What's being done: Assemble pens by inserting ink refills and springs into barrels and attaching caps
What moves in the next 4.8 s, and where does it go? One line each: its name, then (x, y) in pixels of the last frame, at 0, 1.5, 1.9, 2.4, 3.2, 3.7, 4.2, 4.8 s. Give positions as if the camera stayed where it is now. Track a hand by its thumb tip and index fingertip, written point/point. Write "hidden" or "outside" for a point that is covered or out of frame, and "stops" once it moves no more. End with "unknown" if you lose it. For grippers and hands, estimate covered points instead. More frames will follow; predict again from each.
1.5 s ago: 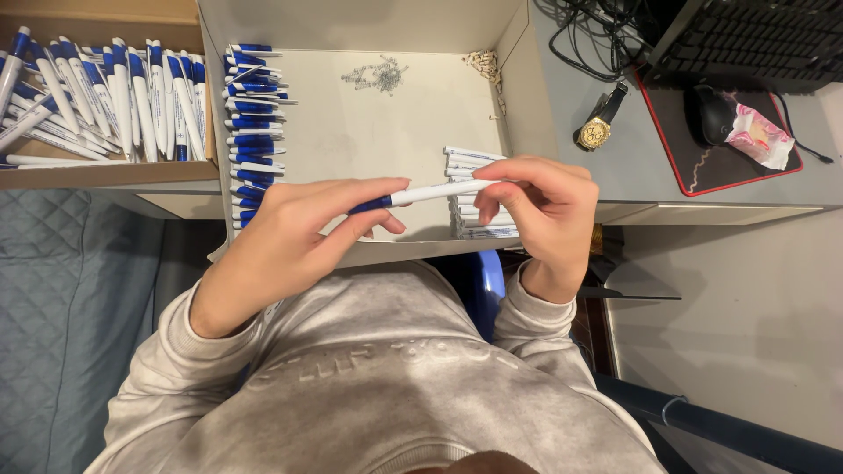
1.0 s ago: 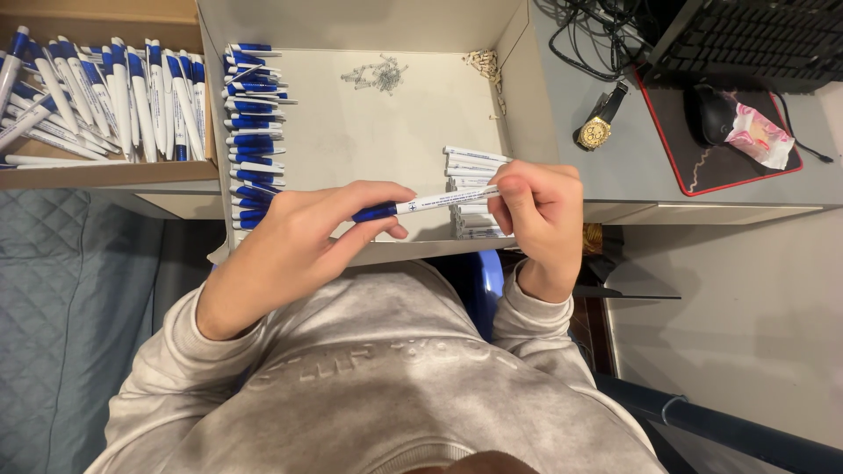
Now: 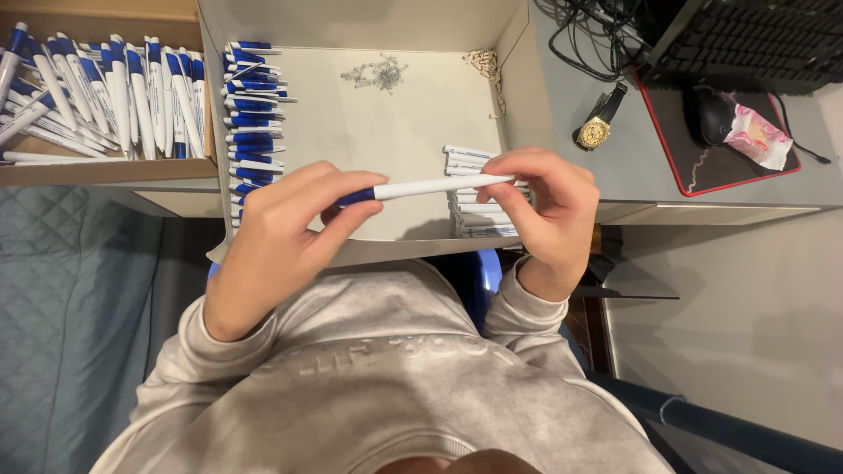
left hand: (377, 207)/(384, 185) (361, 197)/(365, 185) (364, 202)/(370, 188) (374, 211)/(378, 192) (371, 205)/(371, 180) (359, 192)/(358, 176) (363, 194)/(364, 182) (365, 196)/(367, 184)
right hand: (488, 181)/(490, 173) (471, 192)/(483, 168) (480, 185)/(480, 180) (495, 180)/(489, 201) (498, 184)/(487, 195) (479, 186)/(488, 180) (485, 180)/(488, 177) (485, 180)/(486, 178)

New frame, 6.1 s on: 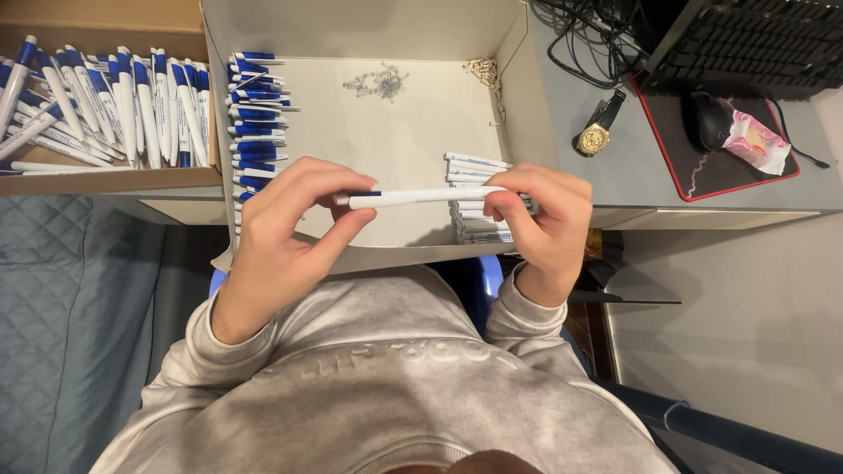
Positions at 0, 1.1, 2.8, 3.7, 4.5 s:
white pen with blue cap: (421, 196) (422, 194) (50, 73) (101, 91) (112, 103)
left hand: (370, 206)/(369, 187) (362, 200)/(369, 186) outside/(49, 30) (117, 48)/(89, 23) (127, 56)/(104, 39)
right hand: (493, 183)/(487, 200) (480, 185)/(487, 181) (471, 162)/(466, 165) (488, 154)/(475, 155) (641, 409)/(623, 416)

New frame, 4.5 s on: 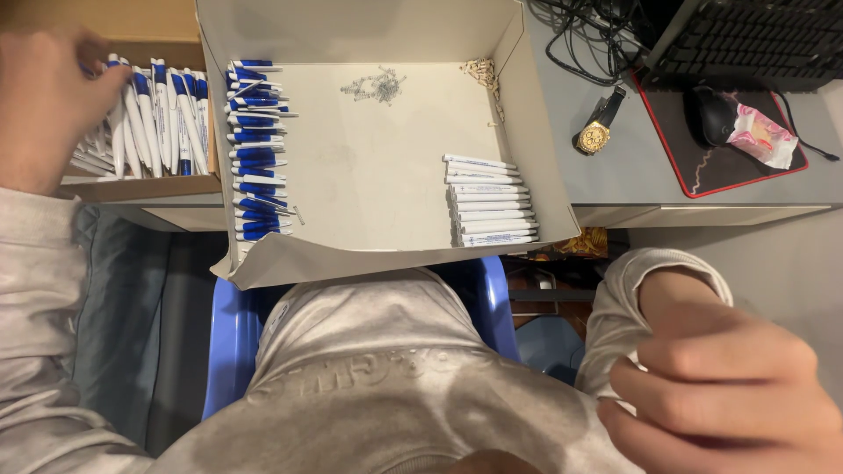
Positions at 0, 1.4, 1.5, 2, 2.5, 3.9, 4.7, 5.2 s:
thin white ink refill: hidden hidden hidden hidden (360, 249) (366, 162) (358, 110) (377, 96)
left hand: (130, 69)/(108, 53) (175, 52)/(213, 41) (223, 77)/(252, 73) (318, 198)/(325, 192) (314, 247)/(311, 235) (331, 159)/(321, 162) (324, 98)/(322, 107) (341, 89)/(334, 96)
right hand: (637, 411)/(621, 418) (481, 156)/(474, 163) (478, 158)/(469, 165) (471, 165)/(471, 165) (471, 167)/(475, 167) (563, 438)/(540, 348) (496, 427)/(526, 359) (542, 414)/(513, 343)

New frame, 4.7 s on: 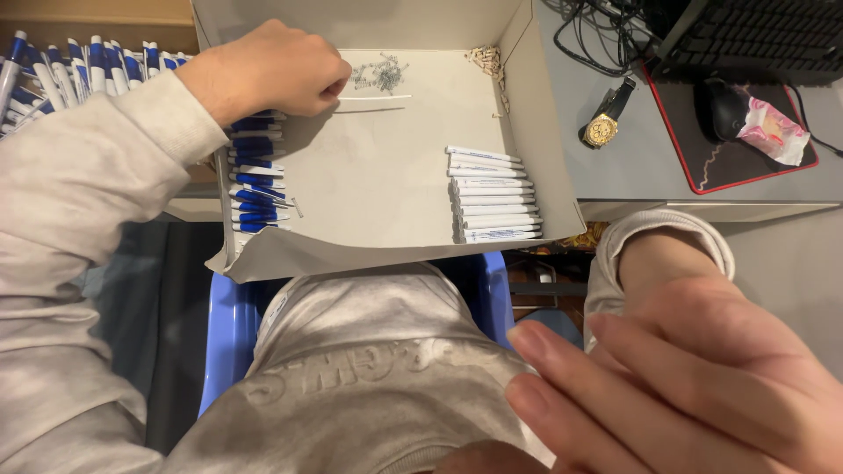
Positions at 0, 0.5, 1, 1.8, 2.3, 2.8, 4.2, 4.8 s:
thin white ink refill: (358, 99) (379, 84) (391, 81) (431, 111) (447, 118) (470, 119) (486, 117) (485, 115)
left hand: (324, 85)/(321, 95) (341, 77)/(334, 83) (354, 77)/(346, 81) (381, 107)/(375, 106) (398, 114)/(394, 112) (394, 113)/(383, 100) (340, 85)/(346, 84) (340, 81)/(348, 82)
right hand: (500, 435)/(532, 366) (550, 425)/(519, 349) (464, 231)/(491, 264) (501, 87)/(508, 94) (462, 131)/(454, 104) (472, 123)/(457, 129) stops

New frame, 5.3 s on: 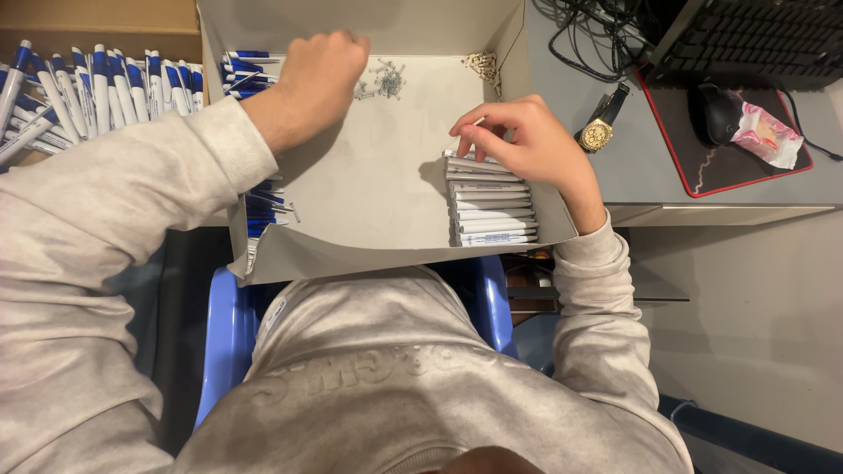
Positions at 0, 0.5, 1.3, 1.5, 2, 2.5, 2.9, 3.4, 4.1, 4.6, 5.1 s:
thin white ink refill: (483, 122) (483, 121) (471, 188) (469, 199) (473, 204) (481, 208) (466, 222) (424, 133) (435, 123) (411, 145) (371, 156)
small metal spring: (361, 39) (349, 13) (424, 178) (425, 190) (425, 191) (445, 203) (465, 222) (460, 165) (456, 121) (436, 144) (393, 158)
left hand: (322, 74)/(346, 67) (333, 21)/(343, 14) (412, 181)/(413, 171) (416, 189)/(413, 181) (414, 192)/(412, 186) (428, 202)/(429, 197) (447, 230)/(457, 217) (443, 142)/(431, 144) (443, 120)/(434, 149) (422, 144)/(417, 158) (376, 161)/(362, 164)
right hand: (463, 132)/(456, 143) (473, 120)/(488, 148) (455, 182)/(438, 178) (446, 194)/(437, 185) (450, 192)/(441, 190) (449, 205)/(463, 200) (465, 221)/(468, 204) (690, 460)/(687, 424) (595, 388)/(604, 388) (499, 302)/(492, 314) (466, 156)/(462, 145)

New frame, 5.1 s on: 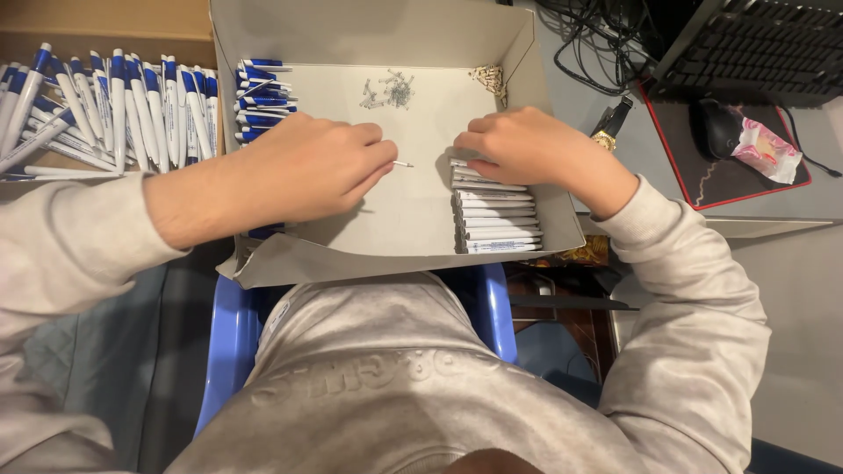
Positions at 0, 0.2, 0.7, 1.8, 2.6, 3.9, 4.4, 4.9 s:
thin white ink refill: (379, 161) (371, 168) (370, 184) (392, 184) (403, 191) hidden hidden hidden
small metal spring: (402, 163) (390, 170) (388, 187) (405, 185) hidden hidden hidden hidden
white pen barrel: (481, 165) (483, 165) (485, 171) (465, 189) (458, 202) hidden hidden hidden
left hand: (385, 166)/(370, 169) (370, 173)/(358, 177) (359, 187)/(345, 190) (382, 188)/(381, 182) (399, 202)/(405, 181) (332, 94)/(326, 90) (364, 190)/(373, 193) (380, 195)/(382, 207)
right hand: (472, 163)/(468, 151) (475, 169)/(466, 158) (474, 176)/(467, 164) (438, 193)/(415, 180) (435, 201)/(431, 195) (373, 221)/(361, 204) (428, 109)/(420, 107) (494, 108)/(506, 109)

